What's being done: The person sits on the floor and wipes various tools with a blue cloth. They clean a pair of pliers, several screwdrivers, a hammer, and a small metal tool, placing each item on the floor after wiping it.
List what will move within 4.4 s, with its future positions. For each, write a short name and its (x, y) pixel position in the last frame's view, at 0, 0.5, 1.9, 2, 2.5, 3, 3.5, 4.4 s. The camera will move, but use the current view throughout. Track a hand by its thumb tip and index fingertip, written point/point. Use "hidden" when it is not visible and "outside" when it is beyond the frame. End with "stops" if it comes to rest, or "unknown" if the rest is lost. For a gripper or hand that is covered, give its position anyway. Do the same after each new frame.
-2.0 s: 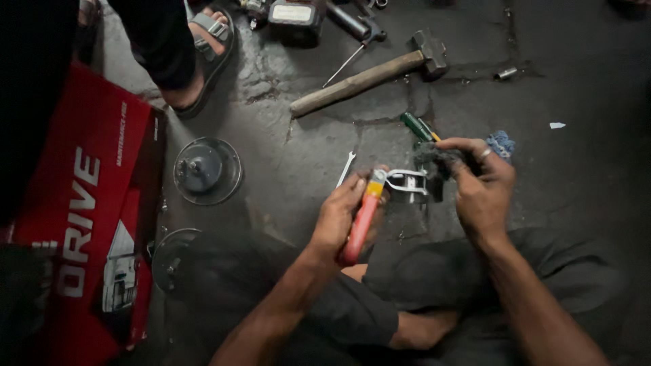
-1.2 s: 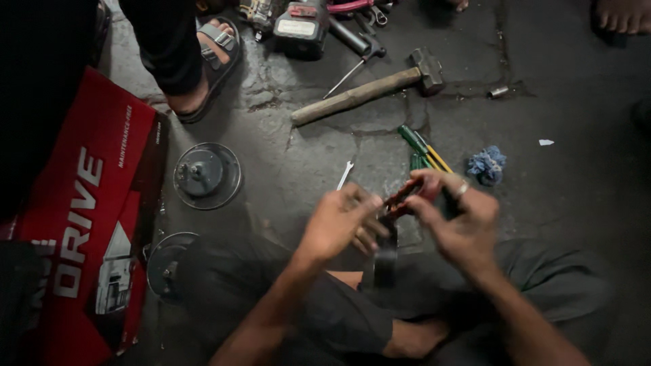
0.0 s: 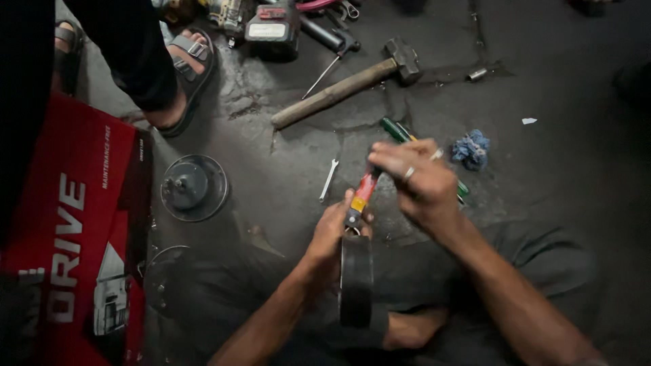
red-handled oil filter strap wrench: (354, 222) (349, 226) (345, 231) (341, 230) (336, 215) (343, 218) (337, 216) (294, 203)
dark grey dirty rag: (381, 168) (386, 166) (381, 233) (377, 232) (393, 171) (357, 222) (421, 185) hidden
left hand: (347, 195)/(367, 218) (343, 191)/(368, 221) (350, 204)/(363, 236) (344, 201)/(359, 223) (344, 223)/(360, 196) (337, 192)/(366, 191) (325, 180)/(367, 210) (265, 196)/(317, 159)
right hand: (392, 176)/(374, 157) (401, 188)/(394, 173) (402, 266)/(385, 248) (402, 260)/(395, 248) (410, 190)/(411, 157) (371, 229)/(355, 215) (442, 172)/(430, 149) (164, 175)/(159, 172)

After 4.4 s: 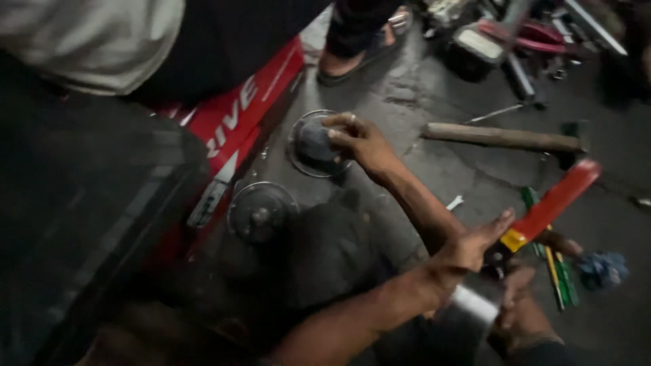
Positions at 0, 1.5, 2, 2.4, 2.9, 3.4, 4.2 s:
red-handled oil filter strap wrench: (498, 259) (482, 293) (498, 282) (504, 296) (484, 281) (499, 282) (519, 280)
blue cloth: (602, 270) (617, 231) outside (575, 271) (507, 276) (530, 326) (552, 354)
left hand: (493, 241)/(537, 229) (503, 242)/(511, 261) (514, 252)/(556, 255) (516, 271)/(514, 307) (499, 251)/(537, 268) (515, 241)/(540, 250) (528, 236)/(540, 267)
right hand: (336, 136)/(329, 128) (626, 268)/(638, 245) outside (590, 295)/(612, 275) (525, 315)/(522, 277) (564, 358)/(545, 337) outside/(574, 334)

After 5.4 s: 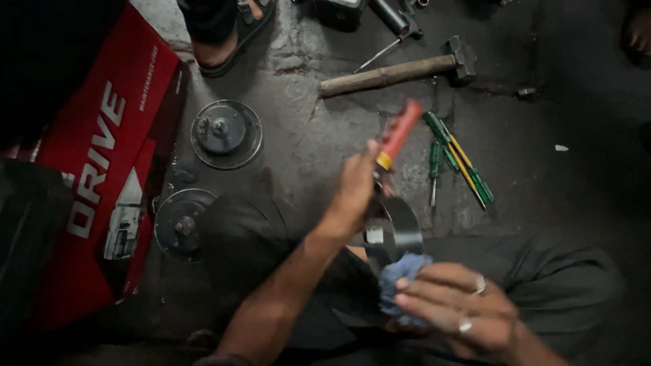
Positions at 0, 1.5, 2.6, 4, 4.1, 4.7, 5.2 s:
red-handled oil filter strap wrench: (380, 178) (421, 207) (374, 162) (558, 153) (550, 153) stops
blue cloth: (404, 288) (503, 145) (398, 148) (372, 218) (371, 221) (389, 217) (440, 183)
long bright green screwdriver with yellow shaft: (467, 162) (467, 162) (467, 162) (467, 162) (467, 162) (470, 155) (412, 179)
left hand: (370, 142)/(391, 166) (396, 167)/(427, 166) (352, 149)/(375, 159) (536, 140)/(548, 125) (503, 163)/(517, 149) (479, 155)/(504, 136) (418, 147)/(417, 142)
right hand: (420, 301)/(403, 289) (539, 121)/(506, 143) (409, 165)/(408, 137) (375, 226)/(371, 221) (380, 225)/(374, 217) (392, 212)/(391, 204) (431, 196)/(423, 180)

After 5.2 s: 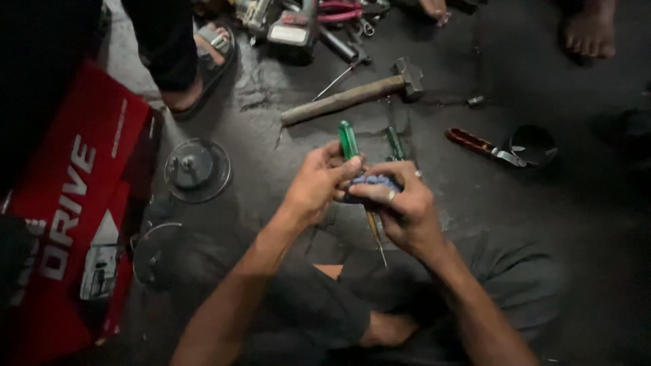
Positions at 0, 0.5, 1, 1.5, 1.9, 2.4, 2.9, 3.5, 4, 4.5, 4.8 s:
blue cloth: (373, 187) (390, 250) (382, 254) (377, 261) (395, 262) (388, 197) (411, 223) (437, 149) (430, 154) (518, 165) (523, 165)
long bright green screwdriver with yellow shaft: (363, 188) (342, 176) (322, 150) (363, 181) (369, 182) (358, 187) (357, 197) (383, 193) (397, 214) (419, 199) (473, 197)
left hand: (360, 158)/(361, 153) (332, 145)/(332, 141) (303, 123)/(305, 116) (357, 162)/(367, 151) (357, 160)/(370, 141) (358, 144)/(378, 165) (354, 159)/(379, 182) (386, 189)/(393, 172) (401, 217)/(405, 191) (423, 193)/(420, 184) (473, 183)/(465, 173)
right hand: (371, 200)/(355, 186) (394, 256)/(381, 249) (380, 261)/(373, 256) (378, 233)/(369, 235) (402, 230)/(383, 239) (393, 209)/(394, 183) (438, 237)/(423, 213) (449, 166)/(449, 140) (442, 167)/(432, 150) (540, 152)/(544, 135) (538, 156)/(545, 146)

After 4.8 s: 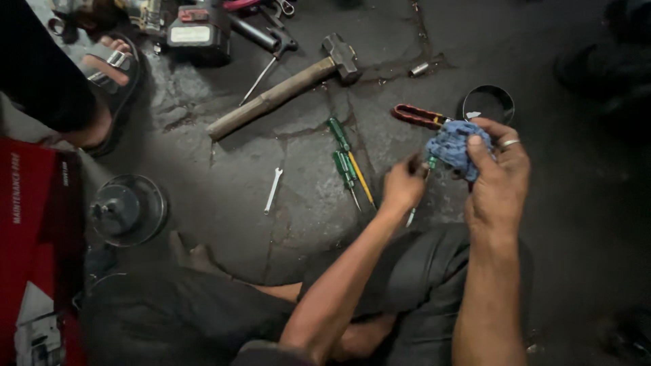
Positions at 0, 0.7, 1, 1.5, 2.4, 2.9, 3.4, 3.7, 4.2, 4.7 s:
blue cloth: (458, 147) (254, 197) (276, 201) (314, 187) (321, 195) (268, 185) (240, 173) (284, 182) (301, 187) (245, 175)
short green screwdriver with steel shaft: (348, 180) (353, 175) (347, 163) (325, 169) (326, 164) (294, 170) (257, 217) (255, 217) (294, 180) (281, 179)
left hand: (425, 161)/(416, 150) (244, 179)/(258, 185) (260, 181)/(273, 184) (321, 187)/(308, 173) (320, 186)/(329, 187) (261, 169)/(272, 167) (226, 155)/(246, 160) (263, 171)/(281, 160) (313, 180)/(311, 180) (259, 168)/(233, 142)
right hand: (471, 136)/(478, 121) (343, 165)/(357, 149) (343, 175)/(358, 156) (324, 165)/(332, 162) (336, 145)/(333, 142) (317, 168)/(314, 175) (281, 221)/(289, 238) (284, 214)/(289, 233) (320, 173)/(319, 188) (284, 210)/(282, 214)

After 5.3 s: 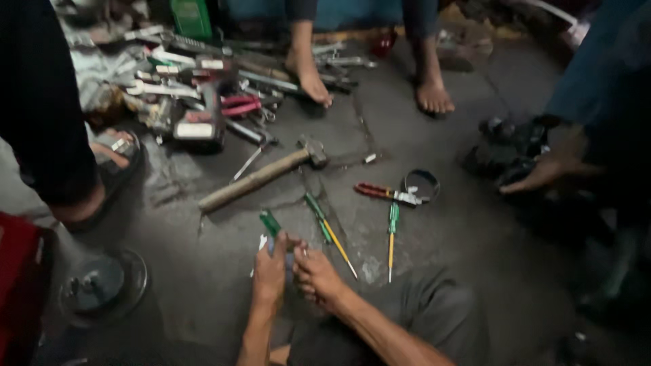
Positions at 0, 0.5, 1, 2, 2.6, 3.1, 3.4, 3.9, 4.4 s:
blue cloth: (273, 247) (266, 251) (266, 250) (228, 238) (294, 248) (299, 255) (287, 253) (338, 280) (288, 250)
short green screwdriver with steel shaft: (277, 231) (349, 208) stops
long dark green screwdriver with yellow shaft: (330, 231) (330, 231) (309, 236) (240, 298) (258, 257) (248, 236) (251, 234) (355, 233) (340, 247)
left hand: (281, 235)/(291, 243) (273, 247)/(276, 239) (273, 241)/(277, 237) (233, 229)/(233, 219) (292, 236)/(311, 242) (297, 242)/(309, 254) (296, 246)/(300, 255) (346, 273)/(347, 288) (263, 239)/(294, 230)
right hand: (301, 249)/(302, 270) (358, 210)/(362, 211) (339, 234)/(349, 229) (290, 303)/(290, 299) (308, 259)/(304, 271) (306, 272)/(306, 283) (320, 255)/(317, 261) (362, 212)/(351, 216) (359, 221)/(349, 228)

